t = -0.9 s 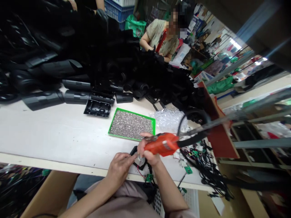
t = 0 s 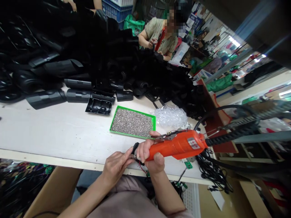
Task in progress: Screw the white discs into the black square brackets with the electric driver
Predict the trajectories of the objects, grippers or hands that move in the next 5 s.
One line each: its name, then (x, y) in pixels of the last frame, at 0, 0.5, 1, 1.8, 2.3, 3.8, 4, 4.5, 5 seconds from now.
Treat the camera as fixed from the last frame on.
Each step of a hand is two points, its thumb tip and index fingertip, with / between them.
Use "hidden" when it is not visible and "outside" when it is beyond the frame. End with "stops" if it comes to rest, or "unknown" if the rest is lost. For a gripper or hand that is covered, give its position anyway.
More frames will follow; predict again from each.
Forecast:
orange electric screwdriver: (175, 146) (176, 145) (176, 146) (178, 146) (185, 148) hidden (174, 107) stops
white LED disc with wired motor and board: (137, 154) (137, 153) (137, 153) (137, 153) (140, 153) (139, 155) (140, 153) (138, 152) (160, 156)
left hand: (132, 159)/(132, 148) (132, 158)/(133, 156) (132, 156)/(134, 154) (133, 157)/(136, 156) (133, 161)/(135, 157) (133, 160)/(139, 157) (134, 160)/(135, 149) (136, 158)/(141, 144) (151, 160)/(152, 149)
right hand: (157, 155)/(147, 138) (158, 153)/(148, 136) (156, 154)/(149, 136) (156, 154)/(151, 136) (164, 153)/(155, 136) unknown

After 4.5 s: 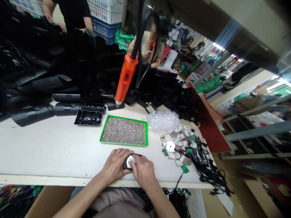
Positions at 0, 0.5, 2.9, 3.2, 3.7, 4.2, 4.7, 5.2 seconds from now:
white LED disc with wired motor and board: (130, 161) (151, 163) hidden hidden hidden hidden hidden hidden
clear plastic four-lens piece: hidden hidden hidden (157, 115) (159, 115) (154, 116) (145, 170) (134, 161)
left hand: (130, 168)/(133, 153) (142, 169)/(143, 157) unknown
right hand: (133, 162)/(133, 158) (150, 162)/(149, 157) (152, 120)/(151, 118) (156, 116)/(155, 112) (158, 118)/(160, 111) (180, 118)/(176, 115) (153, 175)/(148, 167) (138, 164)/(134, 161)

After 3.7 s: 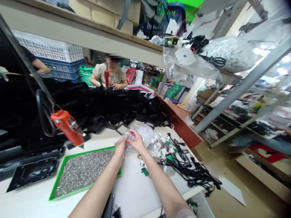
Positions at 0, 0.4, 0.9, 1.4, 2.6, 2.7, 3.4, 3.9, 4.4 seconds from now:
black square bracket: (108, 207) (108, 207) (108, 207) (105, 208) (98, 197) stops
clear plastic four-lens piece: (129, 136) (123, 139) outside (102, 210) (97, 200) stops
left hand: (127, 135)/(128, 138) (127, 136)/(125, 136) (110, 217)/outside outside/(100, 196) unknown
right hand: (126, 140)/(128, 131) (145, 133)/(143, 130) outside/(111, 214) (106, 213)/(101, 210) (169, 181)/(167, 176) (169, 178)/(167, 177) (169, 162)/(168, 163) (171, 160)/(173, 165) (171, 169)/(171, 172)

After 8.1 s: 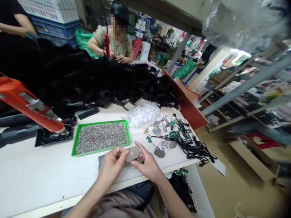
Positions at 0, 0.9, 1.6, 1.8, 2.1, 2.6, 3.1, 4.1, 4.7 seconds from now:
white LED disc with wired motor and board: (132, 153) (107, 162) (107, 161) (107, 161) (107, 161) (106, 161) (103, 163) (104, 164) (107, 161)
left hand: (129, 151)/(125, 159) (104, 170)/(103, 155) (103, 161)/(103, 154) (104, 161)/(103, 154) (104, 161)/(103, 154) (104, 161)/(103, 153) (103, 162)/(103, 154) (100, 162)/(103, 153) (103, 161)/(103, 153)
right hand: (132, 164)/(134, 143) (113, 168)/(109, 163) (112, 170)/(110, 162) (125, 163)/(124, 158) (140, 163)/(138, 163) (121, 170)/(115, 164) (108, 164)/(106, 159) (105, 164)/(105, 159) (116, 168)/(112, 164)

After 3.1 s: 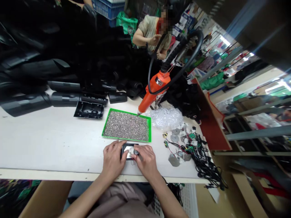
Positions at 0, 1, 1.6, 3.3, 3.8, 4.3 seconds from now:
orange electric screwdriver: (154, 91) (154, 91) (154, 91) (125, 115) (168, 126) (174, 135)
right hand: (133, 154)/(132, 149) (129, 152)/(129, 147) (137, 160)/(134, 155) (136, 116)/(117, 115) (163, 140)/(146, 123) (168, 143)/(148, 121)

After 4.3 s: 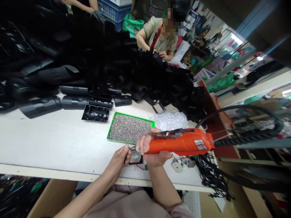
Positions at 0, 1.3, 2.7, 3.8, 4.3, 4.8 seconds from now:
orange electric screwdriver: (178, 142) (181, 138) (171, 141) (166, 145) (160, 145) (155, 149)
left hand: (131, 143)/(129, 156) (127, 147)/(129, 145) (131, 153)/(130, 152) (137, 155)/(137, 149) (137, 156)/(137, 150) (136, 156)/(136, 153)
right hand: (172, 156)/(152, 131) (175, 148)/(155, 128) (165, 154)/(151, 133) (162, 155)/(154, 138) (150, 152)/(146, 140) (145, 152)/(138, 142)

